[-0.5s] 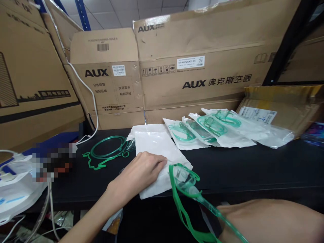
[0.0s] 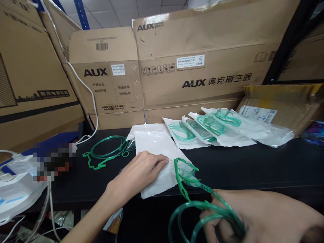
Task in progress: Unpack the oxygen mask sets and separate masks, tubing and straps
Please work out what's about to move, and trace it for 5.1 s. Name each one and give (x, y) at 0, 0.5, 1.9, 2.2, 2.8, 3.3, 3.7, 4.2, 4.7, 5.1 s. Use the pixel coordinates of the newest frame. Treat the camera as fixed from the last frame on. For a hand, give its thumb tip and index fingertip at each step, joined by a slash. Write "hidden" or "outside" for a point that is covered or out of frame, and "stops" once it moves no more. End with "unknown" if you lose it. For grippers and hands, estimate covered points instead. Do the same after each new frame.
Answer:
green oxygen mask set with attached tubing: (195, 197) (190, 197) (204, 188) (198, 189) (197, 184) (197, 181) (193, 175) (191, 178) (181, 168) (182, 170)
white pouch with clear film front: (159, 159) (160, 159) (173, 166) (170, 164) (167, 165) (161, 164) (159, 163) (160, 166) (168, 167) (167, 167)
left hand: (167, 159)/(170, 170) (170, 157)/(175, 153) (197, 191)/(201, 166) (187, 175)/(190, 157) (192, 169)/(198, 160) (190, 167)/(196, 156) (188, 165)/(194, 153) (187, 164)/(193, 153) (199, 171)/(206, 161) (194, 164)/(200, 156)
right hand: outside outside (200, 182)/(194, 180) (219, 200)/(203, 186) unknown

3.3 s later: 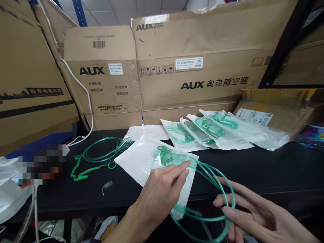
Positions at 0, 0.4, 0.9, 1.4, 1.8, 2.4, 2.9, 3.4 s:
green oxygen mask set with attached tubing: (195, 186) (191, 180) (189, 184) (178, 173) (180, 175) (175, 166) stops
white pouch with clear film front: (158, 169) (156, 167) (157, 171) (165, 172) (164, 172) (166, 173) (163, 171) (163, 171)
left hand: (188, 172)/(194, 160) (186, 169)/(193, 157) (185, 168)/(192, 157) (198, 177)/(205, 166) (193, 169)/(199, 160) (197, 174)/(203, 162) (195, 173)/(200, 158) (194, 172)/(199, 159)
right hand: (217, 203)/(207, 180) (210, 186)/(209, 189) (205, 177)/(198, 177) (187, 169)/(180, 160) (206, 220)/(201, 196) (187, 190)/(195, 208) (197, 185)/(194, 167) (202, 181)/(209, 154)

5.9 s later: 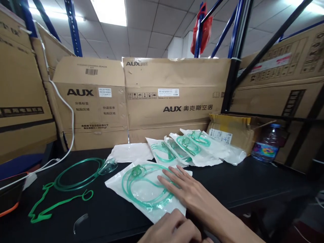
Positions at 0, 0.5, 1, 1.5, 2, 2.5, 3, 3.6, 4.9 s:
green oxygen mask set with attached tubing: (147, 184) (200, 122) (198, 138) stops
white pouch with clear film front: (149, 188) (201, 124) (198, 140) (192, 146) stops
clear green oxygen mask: (108, 166) (108, 166) (108, 166) (108, 166) (115, 178) (134, 187) (139, 179) (139, 164) (145, 170)
small curved metal nose clip: (79, 221) (79, 221) (79, 221) (79, 221) (93, 207) (121, 188) (126, 174) (132, 158) (139, 165)
right hand: (176, 189)/(159, 177) (218, 134)/(211, 126) (197, 142)/(193, 134) (116, 165)/(110, 155) (119, 181)/(111, 175) (132, 189)/(130, 182) (132, 179)/(131, 175) (135, 165)/(137, 157) (142, 167)/(141, 170)

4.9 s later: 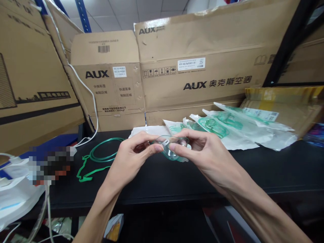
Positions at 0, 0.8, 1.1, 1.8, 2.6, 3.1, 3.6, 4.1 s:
clear green oxygen mask: (172, 148) (170, 149) (166, 152) (162, 157) (162, 158) (161, 151) (158, 154) (158, 149)
small curved metal nose clip: (165, 143) (166, 144) (162, 144) (162, 149) (163, 144) (160, 140) (158, 143) (158, 138)
left hand: (164, 146)/(165, 141) (164, 143)/(162, 148) (160, 145)/(157, 151) (160, 148)/(158, 154) (161, 145)/(160, 152) (153, 137)/(157, 145) (155, 141)/(157, 148) (158, 138)/(160, 146)
right hand: (171, 145)/(169, 147) (169, 145)/(169, 147) (178, 134)/(170, 134) (180, 126)/(181, 139) (164, 145)/(163, 154) (167, 139)/(167, 144) (164, 144)/(168, 150) (163, 140)/(161, 143)

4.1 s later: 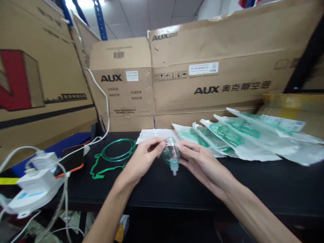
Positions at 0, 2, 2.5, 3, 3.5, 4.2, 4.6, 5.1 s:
clear green oxygen mask: (172, 155) hidden hidden (169, 159) (172, 154) (171, 154) (169, 157) (164, 156)
green elastic strap: (103, 171) (103, 171) (103, 171) (125, 183) (116, 171) (117, 174) (116, 172) (118, 172)

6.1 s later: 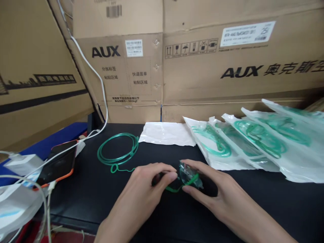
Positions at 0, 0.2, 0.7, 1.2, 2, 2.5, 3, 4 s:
clear green oxygen mask: (189, 175) (192, 174) (193, 170) (196, 164) (192, 170) (191, 171) (191, 177) (192, 188)
green elastic strap: (170, 188) (157, 170) (155, 168) (163, 192) (165, 199) (164, 203) (160, 203) (172, 188)
left hand: (173, 171)/(177, 175) (136, 160)/(137, 164) (123, 173)/(119, 179) (159, 166)/(155, 168) (174, 171)/(177, 177) (175, 172)/(177, 180) (174, 169)/(174, 175) (183, 173)/(181, 195)
right hand: (182, 184)/(179, 162) (186, 181)/(182, 161) (189, 175)/(186, 157) (193, 168)/(196, 155) (187, 175)/(194, 161) (188, 177)/(194, 163) (185, 185)/(194, 169) (187, 176)/(185, 187)

